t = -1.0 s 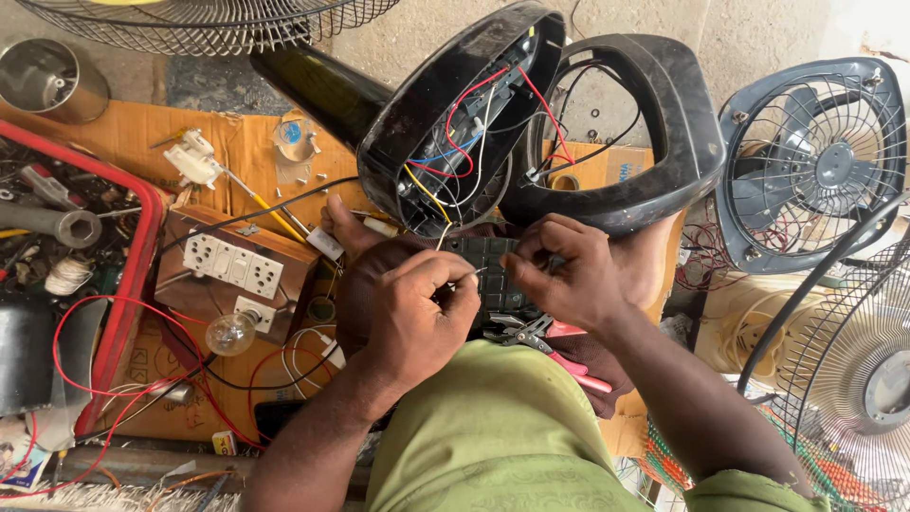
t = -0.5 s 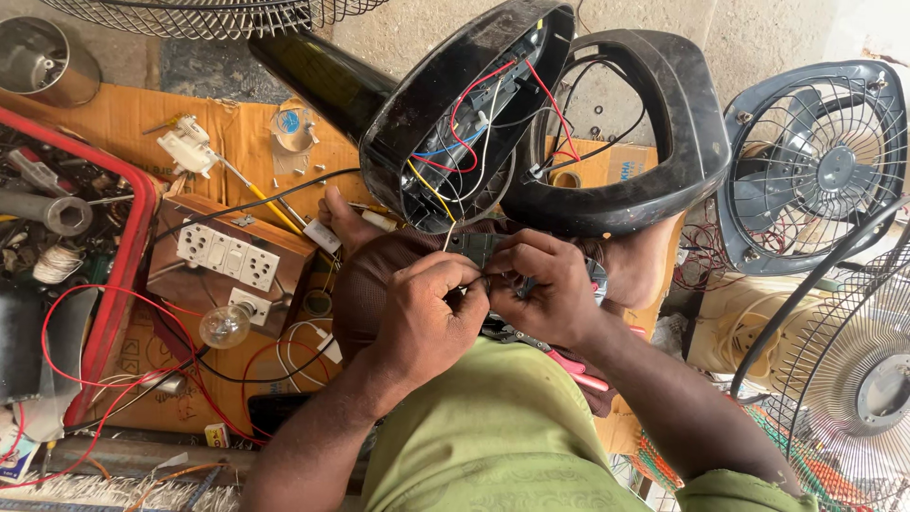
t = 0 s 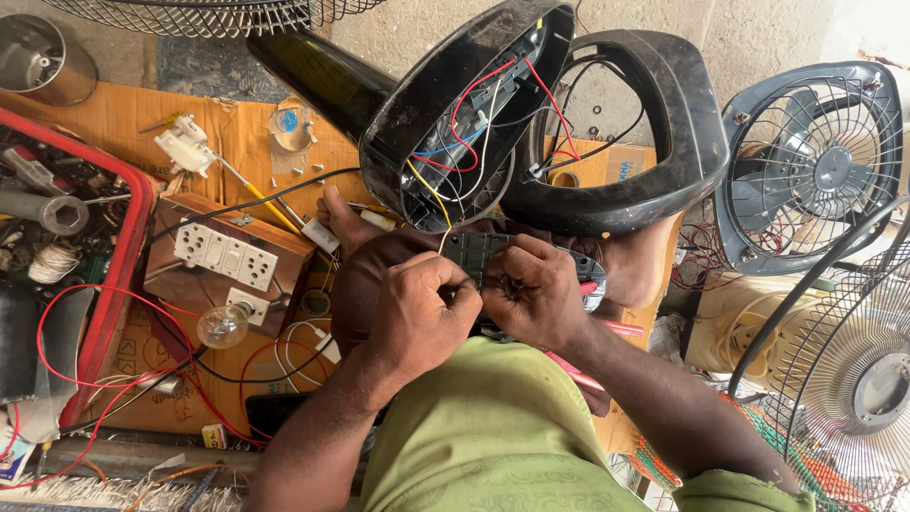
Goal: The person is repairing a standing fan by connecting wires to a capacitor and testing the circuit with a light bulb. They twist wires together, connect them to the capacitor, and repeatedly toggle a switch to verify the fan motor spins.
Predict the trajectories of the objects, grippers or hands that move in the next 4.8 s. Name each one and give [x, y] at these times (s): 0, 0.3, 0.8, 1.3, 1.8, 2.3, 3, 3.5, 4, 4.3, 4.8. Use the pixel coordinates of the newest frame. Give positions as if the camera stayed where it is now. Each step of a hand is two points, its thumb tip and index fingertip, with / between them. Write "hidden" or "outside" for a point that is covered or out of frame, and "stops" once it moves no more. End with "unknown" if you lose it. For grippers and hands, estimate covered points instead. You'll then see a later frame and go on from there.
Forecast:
white cylindrical capacitor: hidden [475, 300] [477, 293] [480, 286] [482, 279] [482, 278] [483, 275] [486, 279] [479, 276] [479, 274] [483, 281]
thin yellow wire: [432, 192] [427, 196] [420, 202] [431, 195] [440, 183] [438, 179] [436, 181] [438, 186] [437, 185] [431, 183] [439, 213]
thin black wire: hidden hidden [471, 152] [449, 191] [463, 201] [460, 197] [457, 197] [454, 199] [453, 202] [449, 204] hidden
left hand: [466, 285]/[459, 289] [469, 293]/[462, 298] [457, 311]/[452, 312] [457, 264]/[457, 269] [468, 224]/[464, 209] [463, 225]/[463, 207] [463, 225]/[466, 211] [463, 227]/[468, 215] [453, 231]/[460, 211] [454, 229]/[463, 212] [449, 242]/[455, 221]
right hand: [498, 286]/[498, 277] [513, 234]/[531, 239] [453, 189]/[453, 177] [469, 212]/[464, 207] [478, 223]/[477, 217] [477, 217]/[479, 210] [475, 219]/[472, 212] [475, 215]/[484, 201] [474, 208]/[475, 203] [479, 221]/[467, 212] [477, 244]/[462, 223]

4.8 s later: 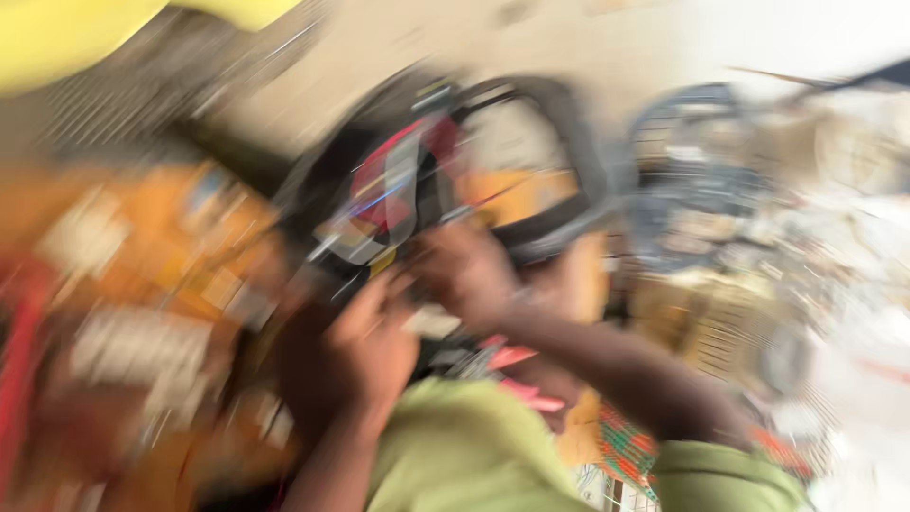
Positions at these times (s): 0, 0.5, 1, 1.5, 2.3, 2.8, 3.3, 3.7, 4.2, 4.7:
white cylindrical capacitor: [432, 321] [452, 313] [442, 316] stops
thin yellow wire: [378, 262] [378, 226] [377, 232] [381, 233] [383, 233] [385, 233] stops
left hand: [392, 288]/[395, 267] [420, 272]/[417, 260] [409, 278]/[411, 262] [413, 277]/[414, 258] [414, 275]/[414, 258] [418, 275]/[417, 257] stops
right hand: [420, 286]/[403, 268] [407, 271]/[408, 266] [434, 282]/[422, 259] [438, 254]/[431, 254] [436, 259]/[424, 260] [436, 270]/[428, 258] [449, 258]/[444, 252] [434, 272]/[431, 258] [432, 253]/[432, 263] [438, 264]/[436, 247]

